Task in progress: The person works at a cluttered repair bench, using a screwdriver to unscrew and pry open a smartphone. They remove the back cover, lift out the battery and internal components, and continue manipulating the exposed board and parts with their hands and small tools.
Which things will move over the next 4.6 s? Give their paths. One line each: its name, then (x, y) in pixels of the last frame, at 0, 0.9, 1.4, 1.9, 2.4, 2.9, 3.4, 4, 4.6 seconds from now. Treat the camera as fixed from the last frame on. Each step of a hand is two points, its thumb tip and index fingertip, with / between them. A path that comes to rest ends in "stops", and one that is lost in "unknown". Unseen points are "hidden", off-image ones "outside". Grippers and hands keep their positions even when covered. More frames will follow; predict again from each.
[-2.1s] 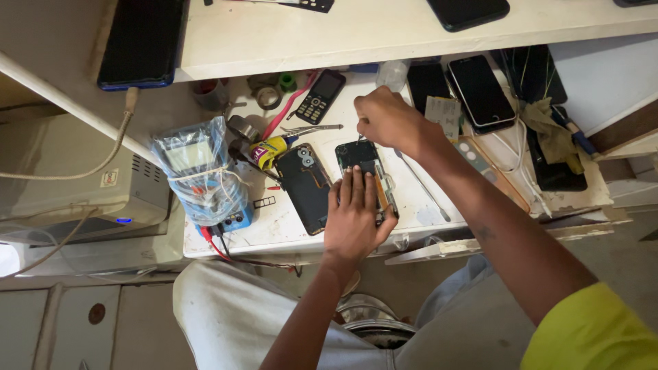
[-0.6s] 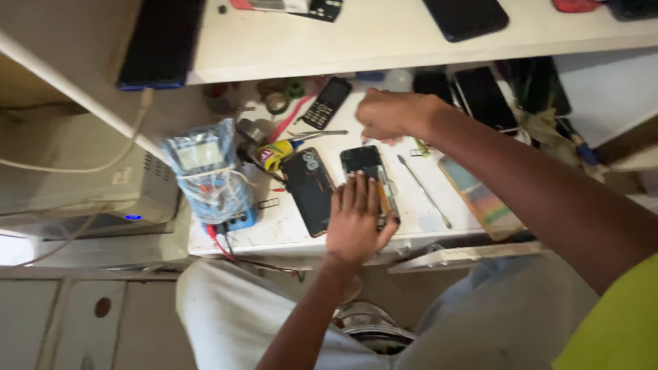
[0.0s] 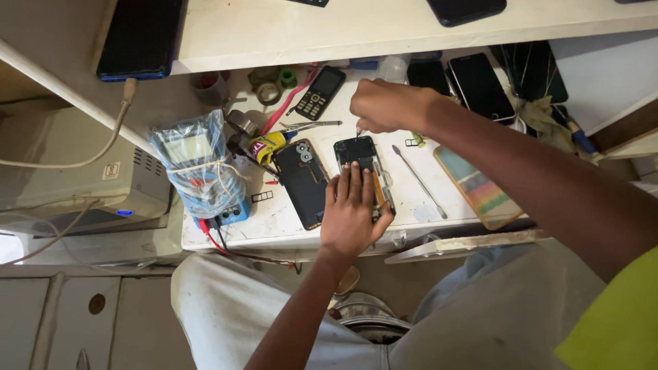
right hand: (362, 127)/(377, 120) (352, 124)/(365, 119) (340, 127)/(361, 120) (361, 121)/(359, 116) (358, 122)/(358, 125) (360, 128)/(359, 123) (357, 118)/(366, 117) (349, 124)/(364, 121) (358, 124)/(370, 119)

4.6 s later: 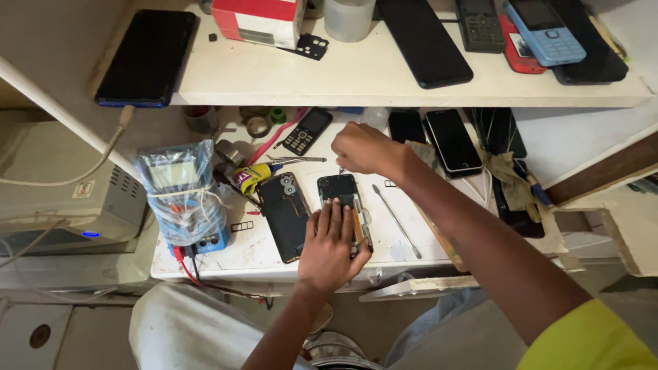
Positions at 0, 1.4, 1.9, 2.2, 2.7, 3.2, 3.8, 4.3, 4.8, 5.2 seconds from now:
small precision screwdriver: (341, 169) (337, 155) (337, 153) (337, 155) (338, 156) (340, 154) (344, 151) (339, 150) stops
left hand: (364, 240)/(344, 206) (359, 221)/(341, 186) (359, 220)/(342, 188) (359, 224)/(342, 191) (358, 227)/(343, 198) stops
right hand: (341, 160)/(352, 157) (335, 147)/(341, 143) (346, 143)/(351, 143) (340, 142)/(344, 140) (341, 142)/(348, 143) (340, 145)/(358, 148) (340, 135)/(352, 141) (342, 147)/(338, 142) (341, 139)/(345, 144) (338, 143)/(335, 143)

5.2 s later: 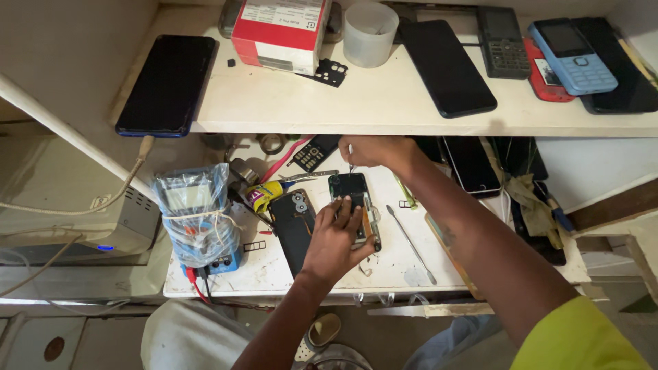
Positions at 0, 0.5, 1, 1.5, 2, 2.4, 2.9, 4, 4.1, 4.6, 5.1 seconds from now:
right hand: (350, 156)/(347, 157) (356, 151)/(359, 150) (347, 151)/(350, 141) (340, 150)/(334, 121) (344, 154)/(340, 125) (353, 160)/(345, 143) (346, 151)/(339, 138) (346, 149)/(341, 131) (347, 146)/(344, 125) (343, 150)/(330, 121) (344, 149)/(335, 133)

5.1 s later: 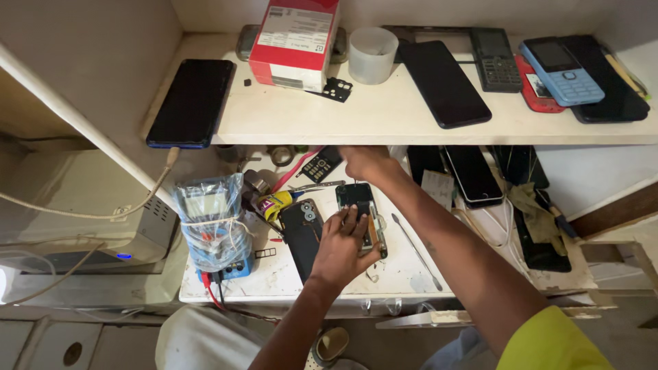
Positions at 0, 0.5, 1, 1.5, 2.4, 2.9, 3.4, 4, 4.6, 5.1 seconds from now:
right hand: (350, 162)/(341, 146) (347, 156)/(339, 133) (346, 154)/(336, 131) (345, 159)/(333, 134) (354, 160)/(348, 156) (359, 152)/(349, 139) (349, 154)/(348, 144) (357, 152)/(351, 145) (354, 144)/(349, 124) (348, 151)/(344, 129)

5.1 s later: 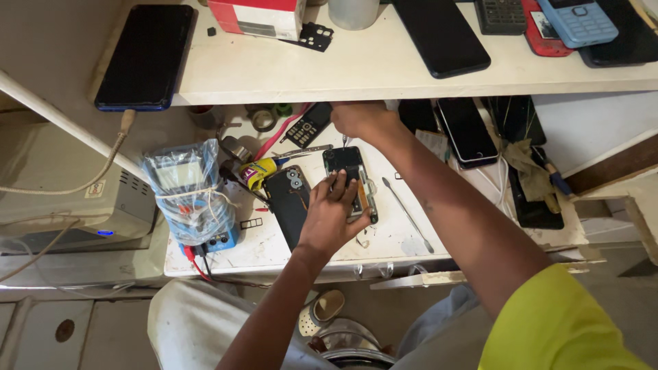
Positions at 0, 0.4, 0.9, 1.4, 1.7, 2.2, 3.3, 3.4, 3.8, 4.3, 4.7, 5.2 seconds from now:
small precision screwdriver: (344, 140) (344, 141) (345, 141) (346, 140) (339, 138) (333, 144) (332, 145) (332, 145) (332, 145) (332, 145) (332, 145) hidden
right hand: (337, 114)/(332, 91) (339, 129)/(334, 109) (340, 131)/(338, 111) (340, 122)/(335, 94) (341, 126)/(341, 117) (330, 134)/(334, 126) (330, 135)/(330, 127) (330, 135)/(331, 128) (334, 134)/(344, 134) (332, 134)/(321, 131) (332, 132)/(328, 125) (323, 133)/(317, 129)

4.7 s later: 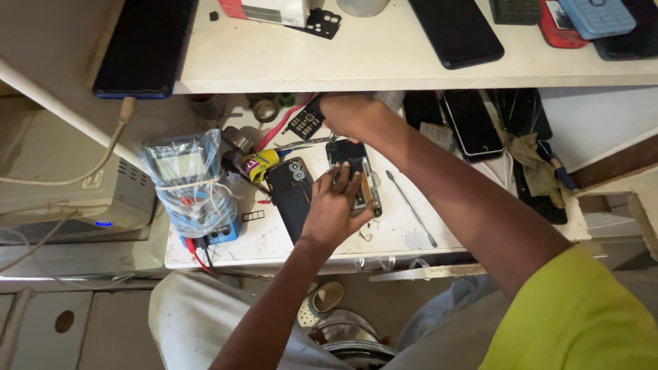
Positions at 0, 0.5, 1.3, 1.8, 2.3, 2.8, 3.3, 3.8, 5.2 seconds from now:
right hand: (333, 124)/(330, 116) (324, 124)/(318, 121) (329, 131)/(327, 120) (334, 124)/(325, 119) (315, 122)/(309, 115) (317, 119)/(303, 105) (313, 126)/(310, 117) (316, 130)/(308, 115) (324, 116)/(301, 101)

